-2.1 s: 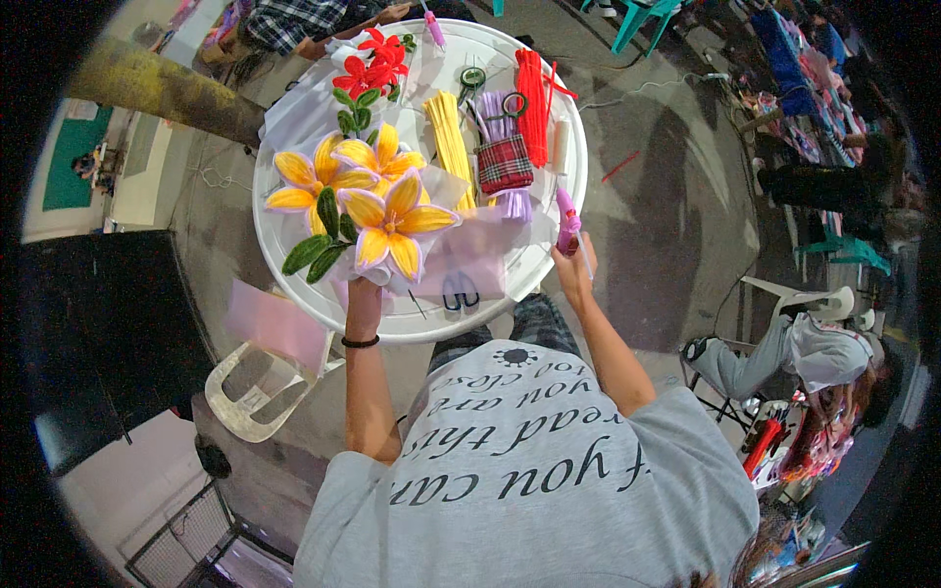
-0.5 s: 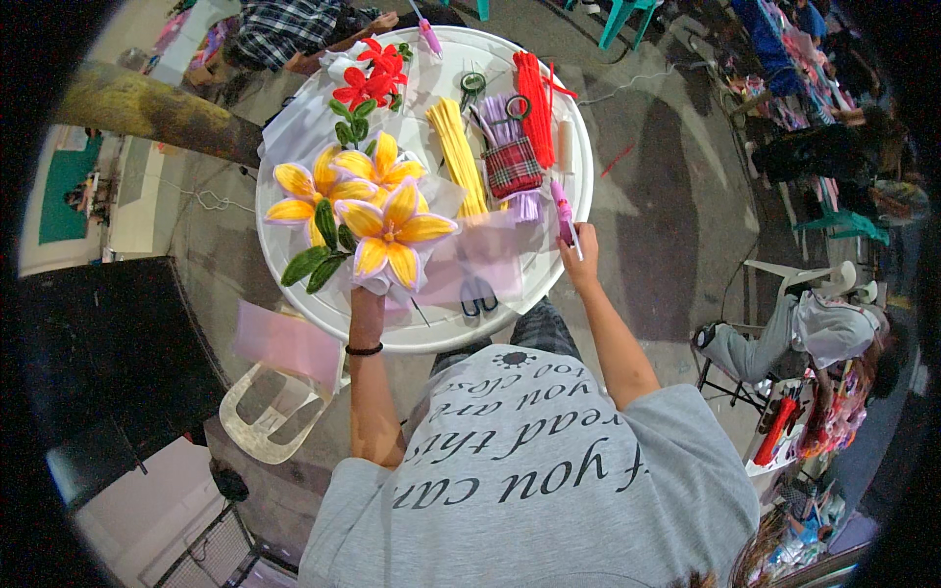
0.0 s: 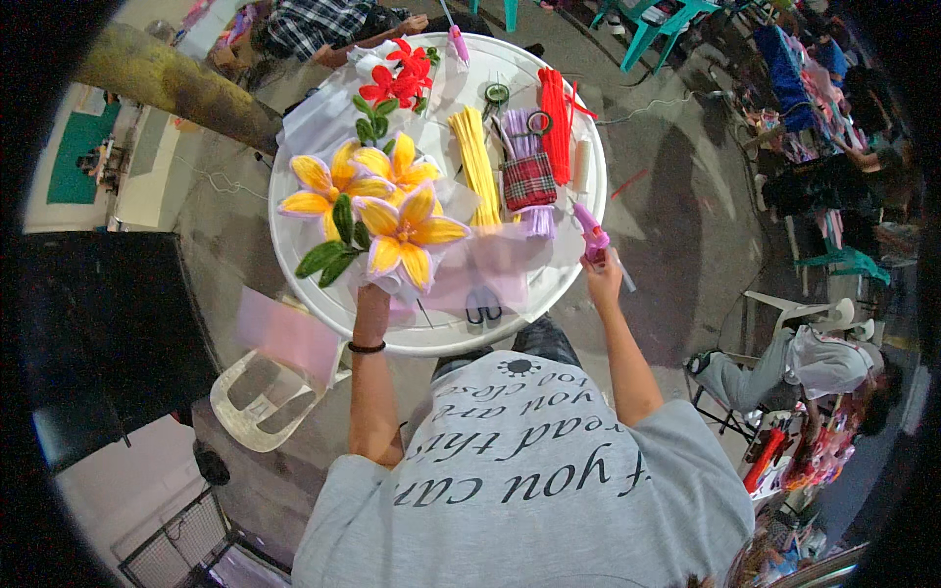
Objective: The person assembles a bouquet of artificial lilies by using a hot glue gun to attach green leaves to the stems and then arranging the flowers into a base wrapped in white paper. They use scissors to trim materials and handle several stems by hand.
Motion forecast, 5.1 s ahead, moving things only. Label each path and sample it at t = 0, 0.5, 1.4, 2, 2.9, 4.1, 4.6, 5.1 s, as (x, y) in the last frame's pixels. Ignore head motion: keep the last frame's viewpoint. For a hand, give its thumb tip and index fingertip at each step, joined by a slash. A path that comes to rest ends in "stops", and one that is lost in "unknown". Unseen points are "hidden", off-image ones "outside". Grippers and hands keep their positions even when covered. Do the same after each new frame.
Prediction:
yellow lily bouquet wrapped in white paper: (370, 215) (354, 229) (357, 255) (360, 274) (371, 270) (313, 259) (287, 262) (312, 258)
pink hot glue gun: (591, 232) (552, 248) (528, 244) (568, 222) stops
left hand: (390, 273)/(383, 250) (376, 291)/(366, 265) unknown
right hand: (583, 260)/(592, 247) (577, 262)/(566, 243) (554, 257)/(540, 236) (589, 224)/(584, 212) (593, 222)/(583, 204) (389, 328)/(392, 320) (388, 407)/(389, 395) outside

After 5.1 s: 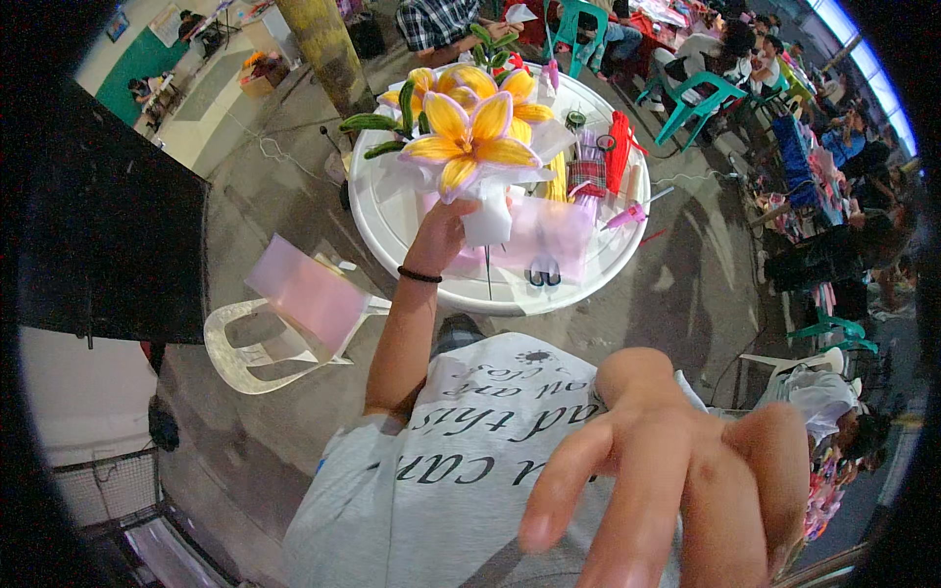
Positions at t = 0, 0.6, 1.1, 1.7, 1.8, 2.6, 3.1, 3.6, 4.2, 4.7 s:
yellow lily bouquet wrapped in white paper: (465, 140) (459, 128) (426, 118) (416, 119) (411, 117) (406, 122) (486, 136) (573, 143) (581, 191) (527, 196)
left hand: (470, 204)/(493, 188) (456, 196)/(463, 174) (443, 194)/(432, 155) (427, 189)/(421, 159) (424, 188)/(421, 160) (410, 178)/(411, 158) (479, 213)/(487, 187) (560, 199)/(565, 190) (554, 242)/(548, 224) (513, 243)/(497, 225)
right hand: (765, 567)/(741, 540) (622, 323)/(586, 221) (435, 152)/(444, 123) (407, 160)/(408, 142) (401, 177)/(400, 158) (570, 262)/(565, 283) (615, 296)/(616, 303) (643, 314)/(648, 318) (645, 315)/(644, 303) (637, 276)/(646, 280)

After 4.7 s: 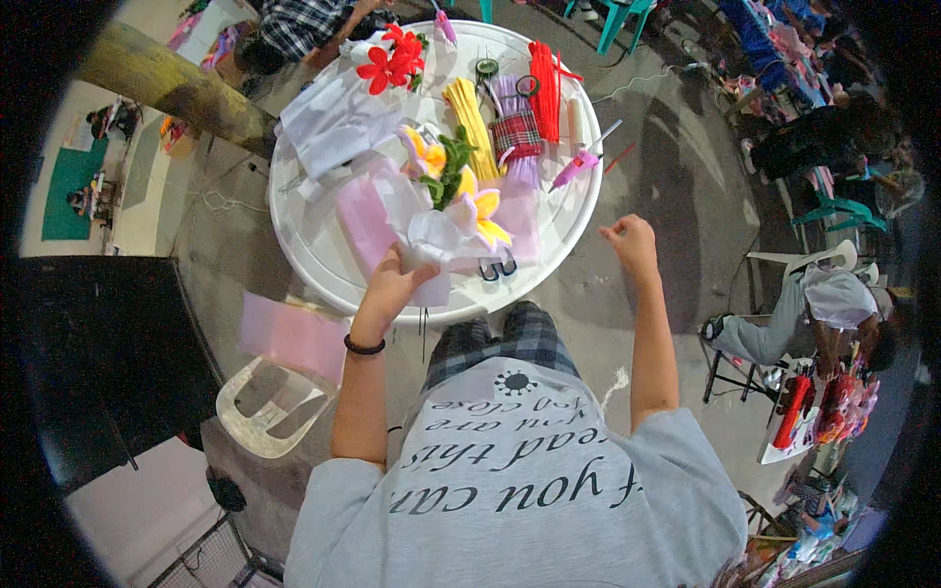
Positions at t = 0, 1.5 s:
yellow lily bouquet wrapped in white paper: (438, 198) (519, 171)
pink hot glue gun: (575, 168) (628, 172)
left hand: (436, 265)/(419, 240) (532, 227)/(485, 212)
right hand: (604, 233)/(615, 233) (623, 186)/(625, 170)

